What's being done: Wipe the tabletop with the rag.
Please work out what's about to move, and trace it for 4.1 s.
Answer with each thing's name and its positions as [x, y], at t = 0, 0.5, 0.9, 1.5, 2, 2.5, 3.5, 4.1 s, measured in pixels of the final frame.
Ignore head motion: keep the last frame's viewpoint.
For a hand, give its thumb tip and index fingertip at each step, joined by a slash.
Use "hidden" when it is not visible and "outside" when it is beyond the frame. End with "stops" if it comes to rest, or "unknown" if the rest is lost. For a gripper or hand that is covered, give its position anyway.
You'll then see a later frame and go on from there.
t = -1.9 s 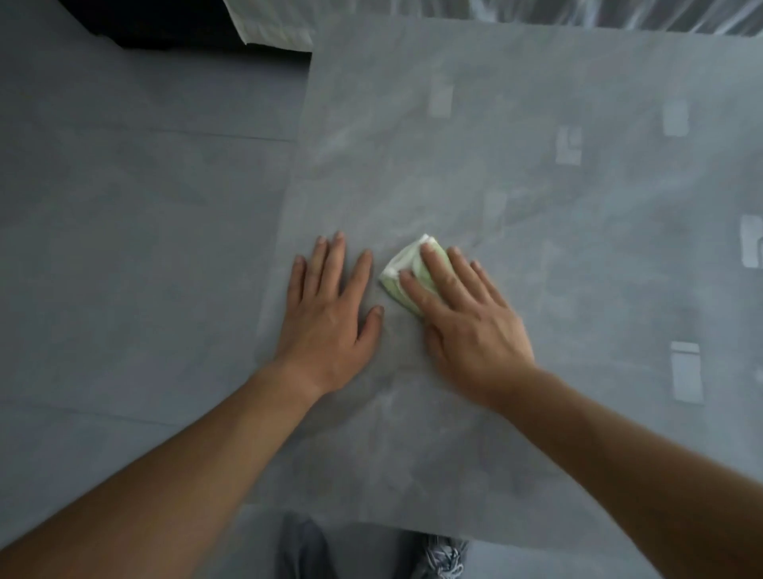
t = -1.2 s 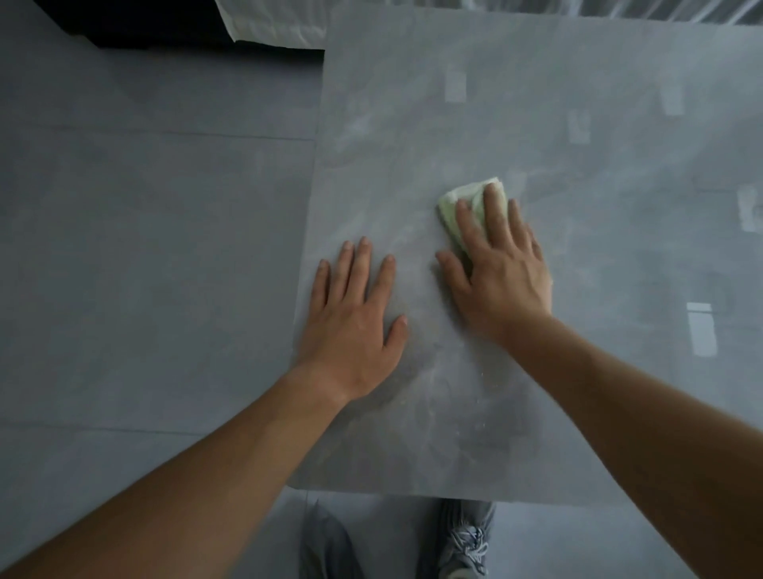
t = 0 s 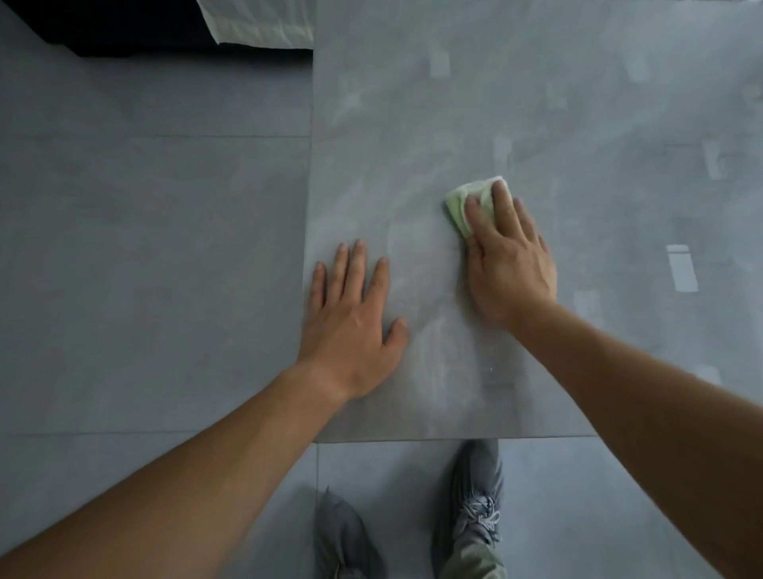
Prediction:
light green rag: [479, 210] [481, 286] [491, 330] [420, 359] [407, 321] [376, 302] [335, 392] [392, 203]
left hand: [401, 316]/[381, 253] [386, 343]/[375, 283] [389, 355]/[385, 304] [355, 376]/[348, 326] [328, 345]/[326, 307] [327, 305]/[327, 266] [358, 212]/[338, 167] [377, 364]/[388, 309]
right hand: [472, 238]/[469, 197] [472, 328]/[469, 279] [480, 376]/[481, 320] [442, 405]/[415, 355] [416, 365]/[400, 315] [379, 350]/[365, 299] [356, 430]/[308, 402] [409, 227]/[385, 201]

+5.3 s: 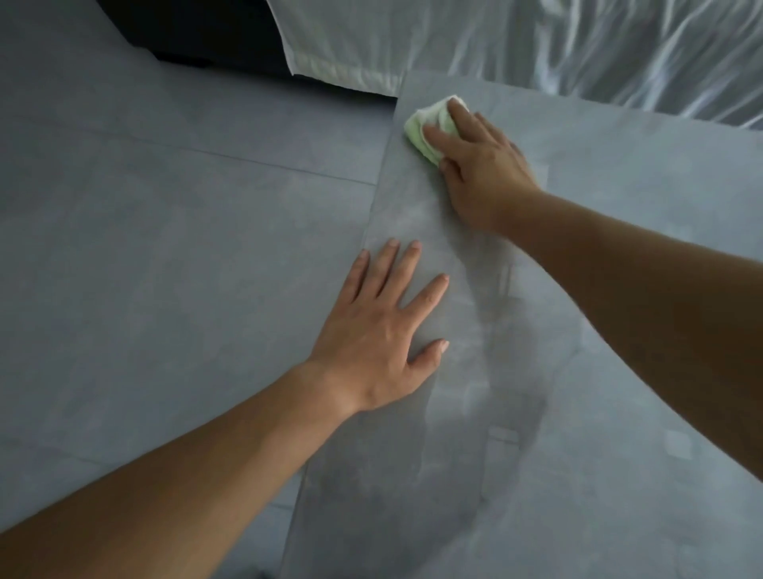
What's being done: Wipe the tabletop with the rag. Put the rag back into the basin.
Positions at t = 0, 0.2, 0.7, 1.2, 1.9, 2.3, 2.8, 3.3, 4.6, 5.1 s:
light green rag: [436, 130] [419, 134] [447, 89] [497, 205] [438, 202] outside outside outside outside outside
left hand: [441, 339]/[439, 272] [450, 301]/[444, 235] [456, 274]/[446, 212] [434, 322]/[412, 256] [383, 413]/[358, 348] [348, 531]/[326, 428] [391, 561]/[361, 459] outside outside outside
right hand: [445, 161]/[426, 123] [433, 159]/[408, 129] [453, 118]/[435, 83] [521, 237]/[490, 207] [433, 236]/[416, 191] outside outside unknown

